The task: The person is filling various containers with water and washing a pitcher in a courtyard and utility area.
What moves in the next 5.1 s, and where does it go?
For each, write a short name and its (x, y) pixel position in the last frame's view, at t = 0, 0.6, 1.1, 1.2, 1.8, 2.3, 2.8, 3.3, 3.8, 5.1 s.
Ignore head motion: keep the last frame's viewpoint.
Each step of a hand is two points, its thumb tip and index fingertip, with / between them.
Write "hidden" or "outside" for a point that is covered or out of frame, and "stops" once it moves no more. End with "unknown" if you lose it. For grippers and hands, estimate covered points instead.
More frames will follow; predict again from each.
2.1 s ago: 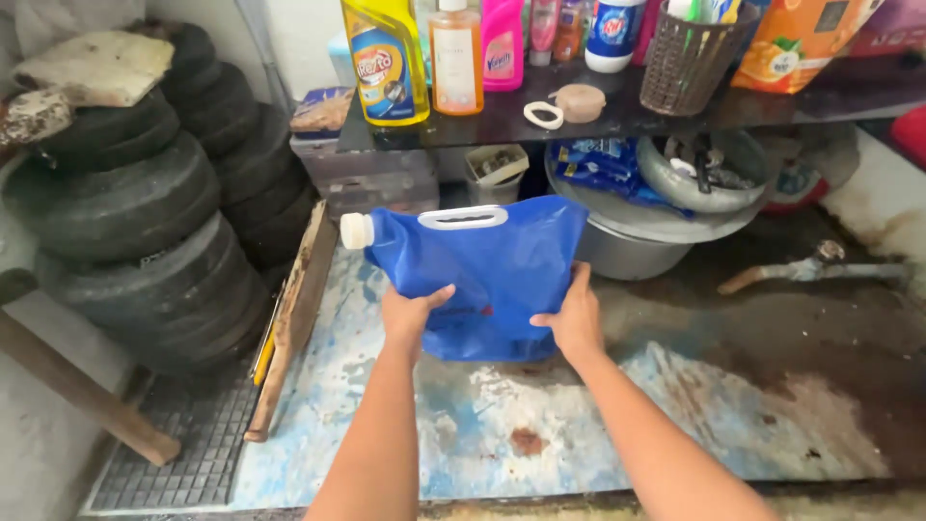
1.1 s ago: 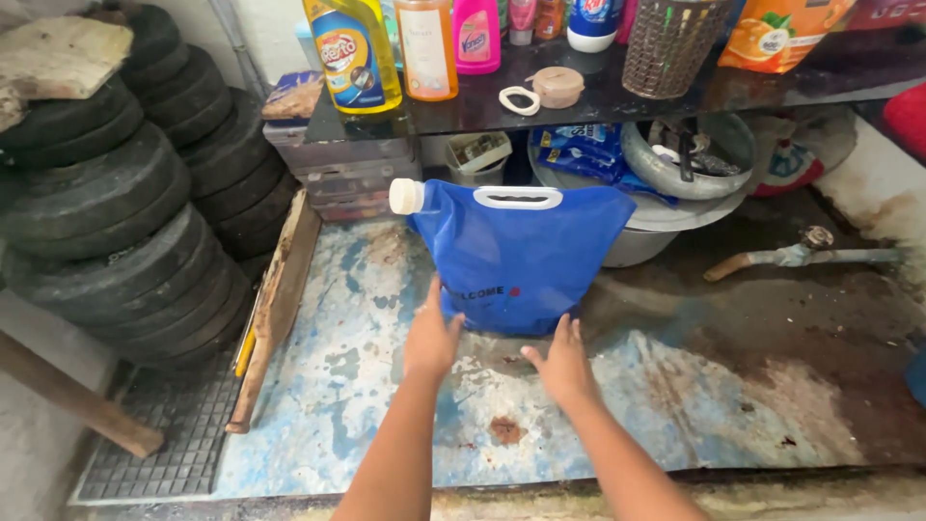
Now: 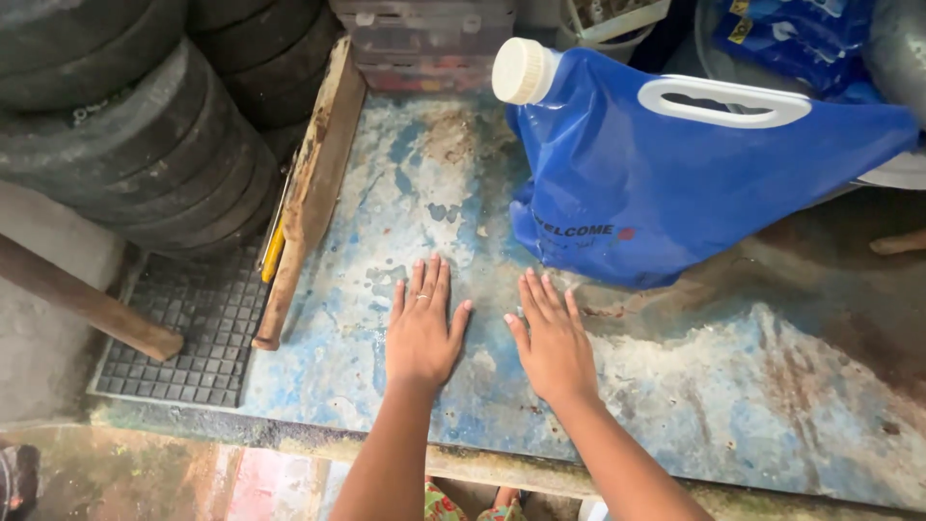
left hand: (466, 302)/(440, 259) (456, 293)/(429, 252) (456, 298)/(430, 262) (455, 299)/(429, 263) (446, 303)/(432, 271) (454, 363)/(456, 355) (394, 520)/(382, 434) unknown
right hand: (508, 316)/(524, 276) (500, 307)/(513, 265) (500, 309)/(510, 268) (498, 310)/(507, 270) (500, 314)/(506, 279) (513, 404)/(507, 400) outside unknown

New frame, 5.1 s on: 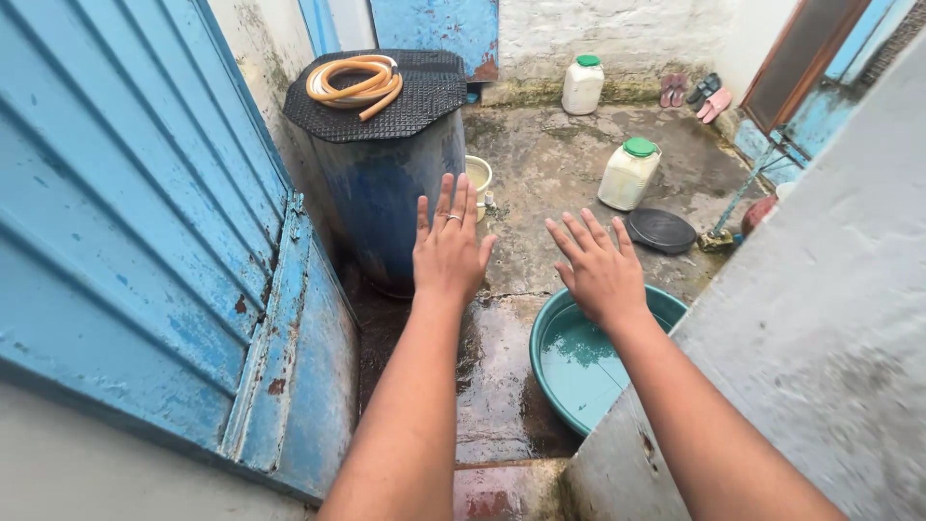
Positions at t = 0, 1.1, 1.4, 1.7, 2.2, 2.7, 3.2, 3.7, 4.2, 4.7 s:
left hand: (494, 234)/(470, 183) (487, 162)/(481, 130) (496, 149)/(491, 118) (515, 130)/(509, 101) (542, 111)/(541, 86) (565, 100)/(565, 78) (580, 103)/(582, 86) (582, 110)/(584, 96) (586, 123)/(589, 115) (606, 147)/(610, 136)
right hand: (556, 266)/(549, 221) (533, 176)/(538, 143) (544, 164)/(550, 137) (548, 162)/(549, 138) (562, 131)/(565, 109) (578, 120)/(581, 100) (591, 125)/(596, 110) (593, 134)/(599, 123) (604, 138)/(611, 130) (610, 146)/(618, 139)

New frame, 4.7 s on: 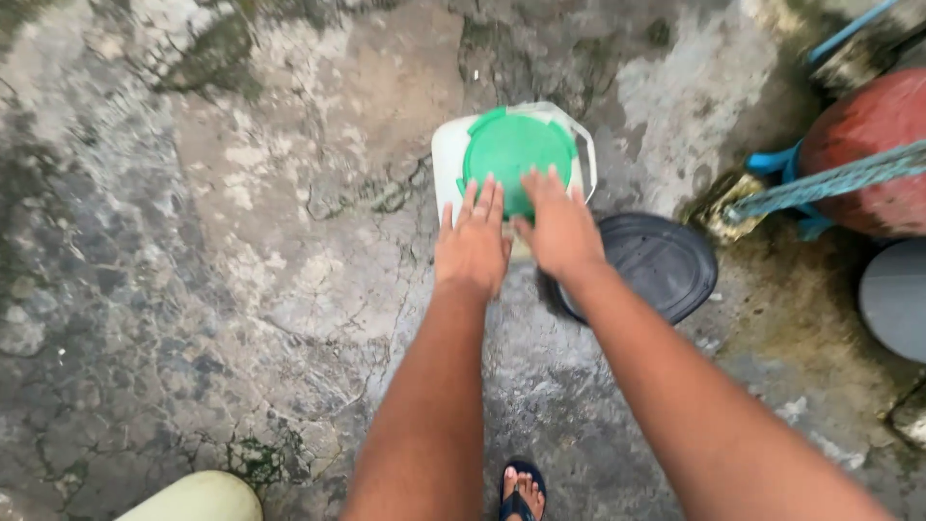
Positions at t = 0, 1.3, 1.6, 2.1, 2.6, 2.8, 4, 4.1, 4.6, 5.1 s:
white jug with green lid and wire handle: (506, 171) (506, 171) (506, 171) (502, 159) (496, 178) (490, 187) outside outside hidden hidden
left hand: (509, 241)/(499, 182) (503, 238)/(495, 140) (509, 229)/(493, 139) (517, 239)/(494, 135) (497, 220)/(492, 157) (478, 236)/(477, 182) (269, 350)/(298, 308) (252, 356)/(285, 302) unknown
right hand: (518, 224)/(527, 175) (493, 234)/(515, 144) (506, 214)/(536, 143) (554, 171)/(557, 180) (466, 165)/(470, 174) (464, 185)/(461, 188) (297, 499)/(294, 402) (271, 514)/(278, 392) unknown

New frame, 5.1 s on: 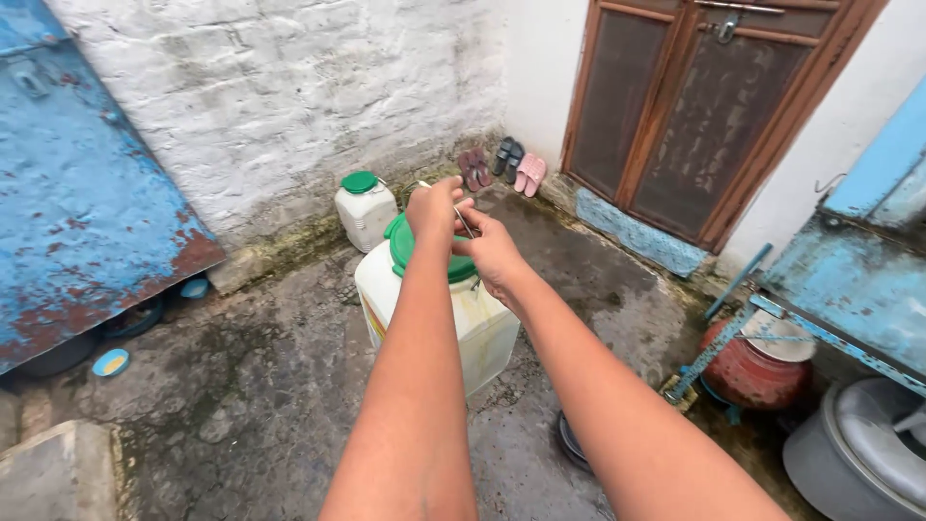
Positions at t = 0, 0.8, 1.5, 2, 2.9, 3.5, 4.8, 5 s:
white jug with green lid and wire handle: (440, 307) (442, 334) (434, 305) (456, 232) (447, 137) (432, 112) (446, 112) (443, 117)
left hand: (456, 181)/(456, 192) (406, 221)/(409, 214) (373, 170)/(407, 179) (419, 138)/(431, 140) (431, 70)/(441, 82) (421, 58)/(424, 68) (449, 93)/(446, 107) (443, 106)/(436, 120)
right hand: (444, 247)/(442, 216) (427, 245)/(435, 216) (438, 208)/(429, 169) (455, 164)/(452, 144) (459, 89)/(458, 98) (435, 82)/(431, 83) (451, 115)/(452, 122) (446, 120)/(447, 117)

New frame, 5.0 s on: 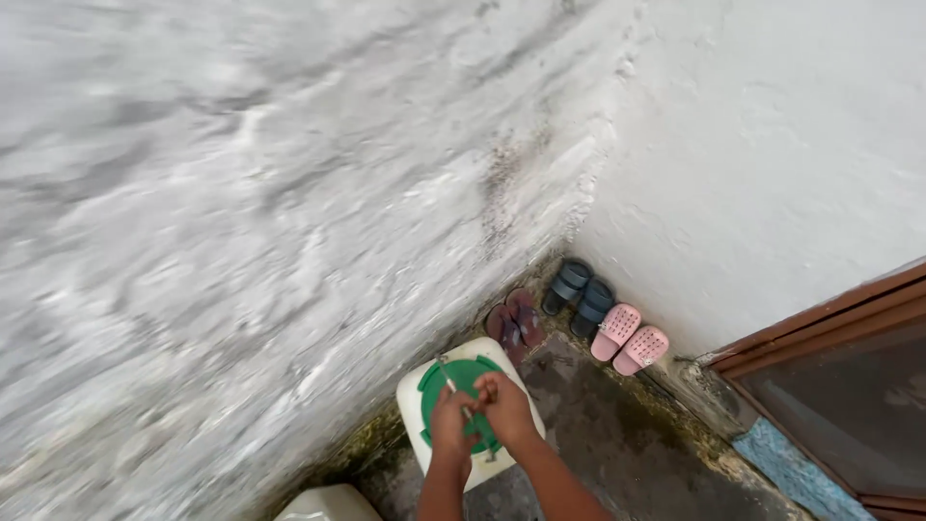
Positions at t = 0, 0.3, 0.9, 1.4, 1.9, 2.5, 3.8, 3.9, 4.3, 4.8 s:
white jug with green lid and wire handle: (469, 410) (455, 384) (496, 379) (525, 408) (492, 381) (483, 377) (512, 430) stops
left hand: (470, 396)/(447, 384) (442, 372)/(446, 374) (492, 404)/(474, 368) (500, 424)/(479, 412) (500, 403)/(477, 415) (481, 375)/(464, 380) (376, 383)/(336, 321) (327, 421)/(274, 359) outside unknown
right hand: (474, 403)/(473, 390) (445, 370)/(455, 360) (491, 392)/(474, 363) (512, 429)/(520, 384) (508, 442)/(519, 390) (495, 450)/(491, 404) (427, 361)/(388, 298) (392, 390)/(342, 325) outside unknown

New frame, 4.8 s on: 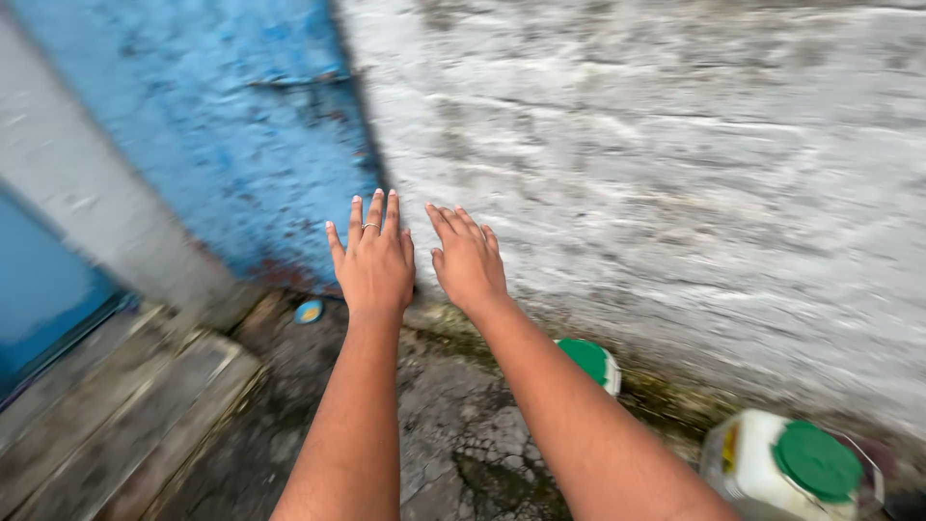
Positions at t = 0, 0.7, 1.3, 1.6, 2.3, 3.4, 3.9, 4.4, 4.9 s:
left hand: (403, 231)/(390, 192) (116, 379)/(63, 352) outside outside unknown
right hand: (437, 252)/(431, 204) (184, 357)/(141, 324) (46, 458)/outside outside outside unknown

